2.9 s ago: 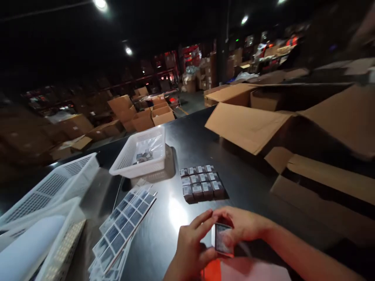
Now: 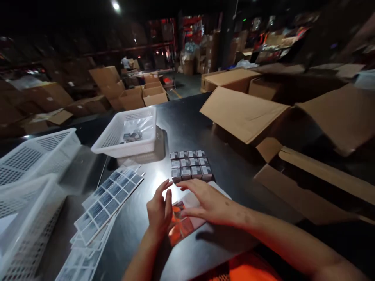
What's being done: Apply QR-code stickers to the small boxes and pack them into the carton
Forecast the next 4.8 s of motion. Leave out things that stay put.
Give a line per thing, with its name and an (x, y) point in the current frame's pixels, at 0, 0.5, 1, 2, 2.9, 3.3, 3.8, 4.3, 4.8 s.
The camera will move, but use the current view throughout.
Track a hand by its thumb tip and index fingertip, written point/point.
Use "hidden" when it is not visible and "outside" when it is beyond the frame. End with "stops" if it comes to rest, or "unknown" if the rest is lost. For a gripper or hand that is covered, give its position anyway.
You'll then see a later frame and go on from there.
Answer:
small dark product box: (176, 175) (176, 175) (176, 175) (176, 175) (178, 186) (175, 191) (177, 192) (180, 195) (181, 194)
white sticker backing sheet: (196, 212) (188, 204) (191, 200) hidden (183, 269) (184, 271) (186, 264) stops
square printed sticker: hidden (182, 193) (180, 192) (179, 153) hidden hidden (189, 182) (180, 190) (180, 190)
right hand: (184, 211)/(178, 187) (178, 193)/(178, 183) (179, 191)/(179, 180) (186, 174)/(182, 163) unknown

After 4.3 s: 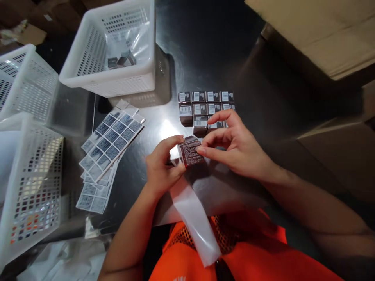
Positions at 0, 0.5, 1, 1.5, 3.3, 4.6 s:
small dark product box: (190, 152) (191, 152) (192, 152) (193, 152) (153, 130) (193, 149)
white sticker backing sheet: (195, 219) (194, 217) (194, 217) (195, 217) (211, 160) (212, 206)
square printed sticker: (193, 152) (192, 153) (192, 153) (194, 153) (149, 127) hidden
left hand: (189, 158)/(181, 140) (189, 159)/(183, 140) (189, 158)/(182, 141) (189, 159)/(185, 141) (162, 133)/(144, 127) (196, 160)/(182, 137)
right hand: (197, 150)/(209, 126) (197, 151)/(209, 127) (197, 152)/(209, 128) (194, 151)/(209, 127) (182, 169)/(178, 170) (203, 142)/(212, 115)

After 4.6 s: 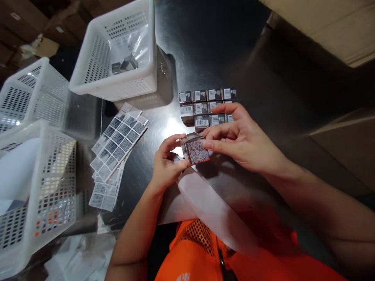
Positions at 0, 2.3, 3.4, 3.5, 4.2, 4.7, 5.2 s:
small dark product box: (195, 149) outside hidden hidden hidden hidden hidden
white sticker backing sheet: (214, 207) (208, 205) (210, 200) (214, 191) (224, 170) (208, 166) (191, 215)
square printed sticker: hidden hidden hidden hidden hidden (177, 157) (193, 100)
left hand: (198, 161)/(183, 137) (201, 157)/(191, 140) (163, 143)/(159, 134) (173, 146)/(174, 141) (180, 146)/(177, 149) (173, 145)/(169, 147) (174, 148)/(175, 156)
right hand: (202, 143)/(211, 114) outside (170, 161)/(172, 148) (176, 154)/(174, 146) (187, 146)/(183, 144) (186, 165)/(184, 166) (205, 131)/(193, 112)

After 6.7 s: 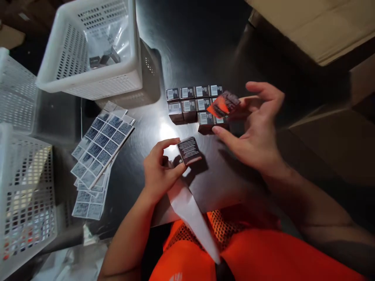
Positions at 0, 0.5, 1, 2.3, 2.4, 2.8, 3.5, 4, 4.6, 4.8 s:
small dark product box: (189, 151) (195, 156) (195, 156) (150, 133) (150, 132) (131, 128) (145, 132) (175, 151) (183, 157) (184, 157)
white sticker backing sheet: (191, 215) (193, 216) (193, 217) (195, 179) (198, 173) (186, 151) (197, 163) (205, 208) (201, 208) (201, 208)
square printed sticker: (223, 105) (196, 156) (196, 156) (146, 130) (146, 129) (129, 125) (145, 129) hidden hidden hidden
left hand: (187, 159)/(178, 143) (186, 162)/(184, 146) (187, 163)/(184, 146) (159, 140)/(137, 136) (160, 140)/(139, 136) (142, 133)/(121, 136) (154, 137)/(138, 134) (180, 162)/(168, 141) (185, 168)/(173, 147) (184, 169)/(173, 148)
right hand: (208, 134)/(237, 95) (199, 153)/(209, 130) (199, 153)/(209, 131) (184, 180)/(177, 162) (187, 172)/(180, 156) (165, 187)/(153, 183) (148, 204)/(151, 205) (195, 145)/(194, 122) (192, 153)/(201, 117) (193, 154)/(202, 119)

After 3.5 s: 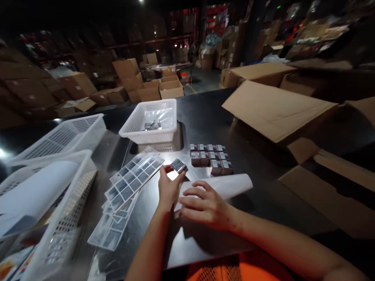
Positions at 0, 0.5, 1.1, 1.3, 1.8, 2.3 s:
small dark product box: (179, 166) (199, 181) (205, 186) stops
white sticker backing sheet: (216, 190) (224, 229) (221, 225) stops
left hand: (183, 171)/(171, 168) (202, 190)/(195, 173) (206, 195)/(198, 177) stops
right hand: (185, 211)/(184, 215) (217, 170)/(215, 160) (214, 177)/(217, 159) (215, 178)/(218, 160) (214, 177)/(217, 160) (212, 177)/(218, 161)

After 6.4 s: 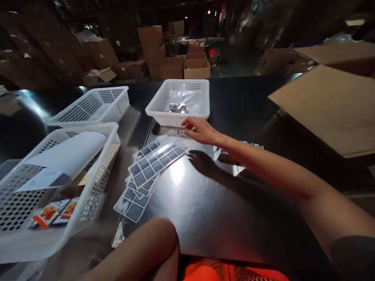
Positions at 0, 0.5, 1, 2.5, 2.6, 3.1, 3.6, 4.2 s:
small dark product box: hidden hidden hidden (251, 169) (250, 173) (250, 175) (246, 182) (251, 190)
full sheet of QR stickers: (158, 163) (155, 161) (191, 157) (197, 197) stops
square printed sticker: hidden hidden hidden (252, 149) (253, 151) (261, 159) (260, 173) (259, 192)
right hand: (185, 132)/(182, 126) (169, 141)/(172, 139) (217, 155)/(215, 149) (254, 175)/(252, 153) (253, 177)/(261, 153) (262, 180)/(258, 160) (256, 180)/(243, 175) (263, 185)/(258, 167)

